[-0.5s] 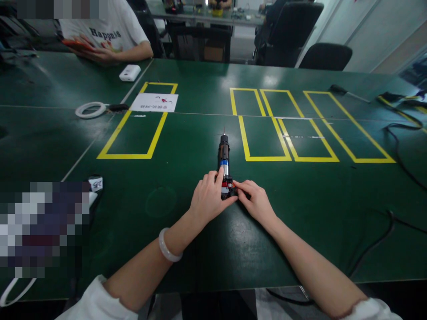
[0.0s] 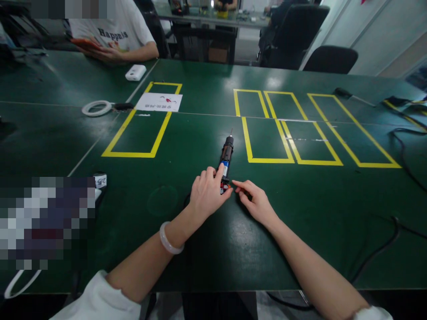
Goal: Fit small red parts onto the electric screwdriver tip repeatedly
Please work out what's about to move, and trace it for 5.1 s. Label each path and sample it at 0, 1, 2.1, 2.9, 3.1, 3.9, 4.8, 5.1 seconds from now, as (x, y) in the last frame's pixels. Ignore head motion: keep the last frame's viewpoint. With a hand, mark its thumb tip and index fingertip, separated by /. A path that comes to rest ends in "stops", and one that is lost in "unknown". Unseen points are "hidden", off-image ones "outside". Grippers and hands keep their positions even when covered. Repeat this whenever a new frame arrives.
black corded electric screwdriver: (225, 164) (138, 150) (139, 151) (139, 151) (139, 151) (139, 150) (202, 158) (229, 163)
small red switch part: (227, 187) hidden (226, 191) (229, 192) (230, 194) (232, 191) (236, 189) (240, 184)
left hand: (230, 189)/(223, 166) (143, 169)/(133, 156) (226, 192)/(228, 188) (229, 195)/(228, 192) (228, 197)/(228, 194) (138, 177)/(130, 158) (207, 185)/(199, 164) (233, 197)/(227, 171)
right hand: (241, 192)/(231, 184) (241, 190)/(233, 189) (239, 191)/(233, 189) (231, 200)/(231, 191) (232, 200)/(231, 194) (235, 195)/(234, 191) (237, 192)/(237, 188) (242, 188)/(243, 185)

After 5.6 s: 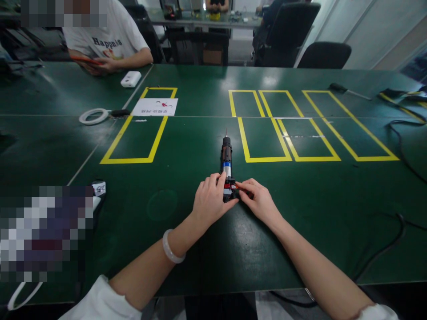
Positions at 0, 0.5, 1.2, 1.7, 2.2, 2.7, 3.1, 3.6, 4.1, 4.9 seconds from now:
black corded electric screwdriver: (227, 166) (224, 164) (198, 161) (145, 154) (130, 152) stops
small red switch part: (235, 187) (228, 186) (198, 183) (165, 177) (132, 171) (154, 160) (226, 195) (227, 194) stops
left hand: (236, 199)/(226, 174) (233, 188)/(225, 166) (202, 183)/(196, 162) (150, 173)/(138, 158) (137, 172)/(127, 165) (159, 163)/(157, 158) (225, 199)/(224, 194) (226, 204)/(228, 194) (226, 196)/(225, 194) (140, 172)/(124, 161)
right hand: (240, 192)/(233, 185) (242, 193)/(229, 185) (240, 191)/(231, 189) (240, 191)/(232, 189) (240, 191)/(231, 189) (239, 191)/(231, 189) (230, 202)/(226, 190) (229, 198)/(228, 194) (227, 204)/(228, 195) (231, 198)/(231, 194)

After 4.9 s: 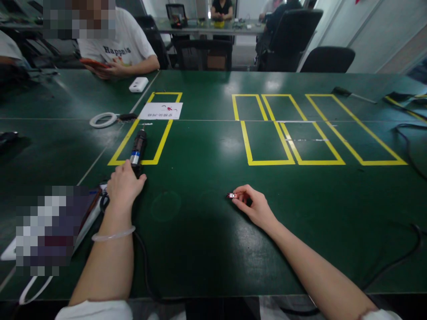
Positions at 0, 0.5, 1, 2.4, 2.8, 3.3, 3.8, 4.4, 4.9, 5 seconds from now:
black corded electric screwdriver: (137, 154) (172, 157) (225, 172) (199, 166) (158, 157) (147, 155) stops
small red switch part: (232, 196) (233, 193) (236, 192) (199, 186) (174, 181) (145, 174) (152, 166) (226, 201) stops
left hand: (146, 173)/(130, 163) (182, 178)/(171, 162) (231, 206)/(225, 177) (203, 188)/(199, 167) (161, 175)/(153, 160) (148, 176)/(141, 171) (158, 168)/(156, 164) (226, 202)/(225, 200) (225, 205)/(228, 202) (226, 205)/(228, 201)
right hand: (234, 200)/(233, 196) (234, 197)/(234, 193) (237, 195)/(236, 191) (241, 195)/(233, 193) (241, 195)/(233, 193) (241, 195)/(233, 194) (240, 195)/(232, 194) (229, 207)/(225, 200) (230, 201)/(229, 202) (230, 200)/(229, 200)

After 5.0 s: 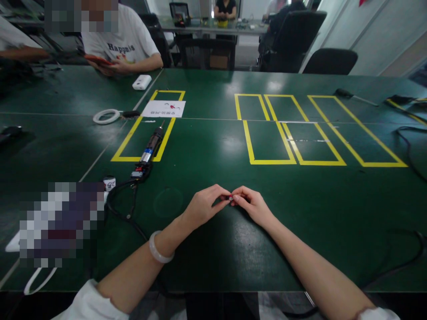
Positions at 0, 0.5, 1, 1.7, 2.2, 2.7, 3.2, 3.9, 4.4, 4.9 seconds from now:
black corded electric screwdriver: (150, 152) (150, 152) (149, 152) (193, 160) (220, 172) (221, 171) (217, 169) (155, 153) (152, 152) (151, 151)
small red switch part: (230, 197) (230, 196) (231, 195) (233, 192) (233, 192) (227, 192) (218, 192) (176, 178) (150, 170) (200, 172)
left hand: (228, 201)/(230, 198) (225, 195)/(228, 194) (153, 172)/(144, 159) (201, 185)/(192, 165) (228, 205)/(220, 176) (231, 201)/(222, 175) (221, 193)/(216, 170) (157, 171)/(148, 156) (153, 172)/(149, 167) (202, 177)/(202, 168)
right hand: (233, 197)/(231, 197) (233, 200)/(232, 196) (233, 199)/(233, 195) (235, 196)/(235, 192) (234, 195)/(233, 192) (237, 201)/(226, 188) (239, 198)/(227, 190) (240, 196)/(231, 192) (240, 193)/(231, 191) (233, 189)/(226, 189)

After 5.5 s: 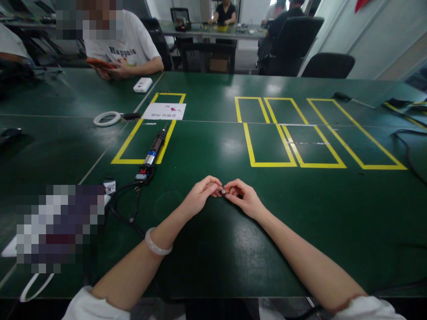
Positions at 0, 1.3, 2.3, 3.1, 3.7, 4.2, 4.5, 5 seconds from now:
black corded electric screwdriver: (153, 154) (154, 153) (213, 166) (223, 170) (216, 168) (167, 157) (152, 155) (152, 155)
small red switch part: (223, 191) (226, 190) (227, 187) (229, 190) (215, 190) (173, 179) (150, 173) (147, 170)
left hand: (219, 185)/(221, 187) (165, 172)/(152, 155) (219, 195)/(210, 172) (232, 197)/(220, 174) (218, 192)/(212, 170) (168, 176)/(159, 161) (154, 172)/(146, 159) (151, 171)/(147, 170)
right hand: (225, 196)/(224, 189) (227, 193)/(228, 189) (230, 191)/(230, 187) (233, 192)/(230, 190) stops

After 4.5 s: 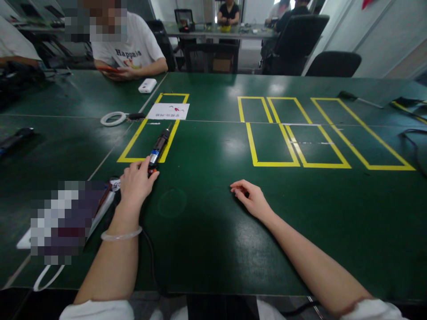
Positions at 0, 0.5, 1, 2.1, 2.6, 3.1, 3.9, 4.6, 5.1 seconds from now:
black corded electric screwdriver: (157, 154) (157, 153) (156, 154) (156, 154) (156, 154) (156, 154) (209, 165) (225, 171) (223, 168)
small red switch part: (155, 172) (151, 168) (224, 189) (226, 191) (228, 192) (228, 192) (229, 189) (228, 191) (222, 191)
left hand: (158, 170)/(150, 158) (155, 169)/(152, 168) (225, 193)/(224, 187) (225, 194)/(226, 190) (187, 171)/(183, 157) (156, 176)/(149, 160) (212, 193)/(208, 168) (230, 199)/(224, 175) (226, 192)/(222, 171)
right hand: (237, 191)/(231, 188) (236, 191)/(230, 189) (232, 196)/(228, 187) (229, 197)/(229, 190) (231, 196)/(231, 192) (230, 195)/(231, 191) (231, 194)/(230, 190) (234, 196)/(229, 192) (237, 191)/(229, 187)

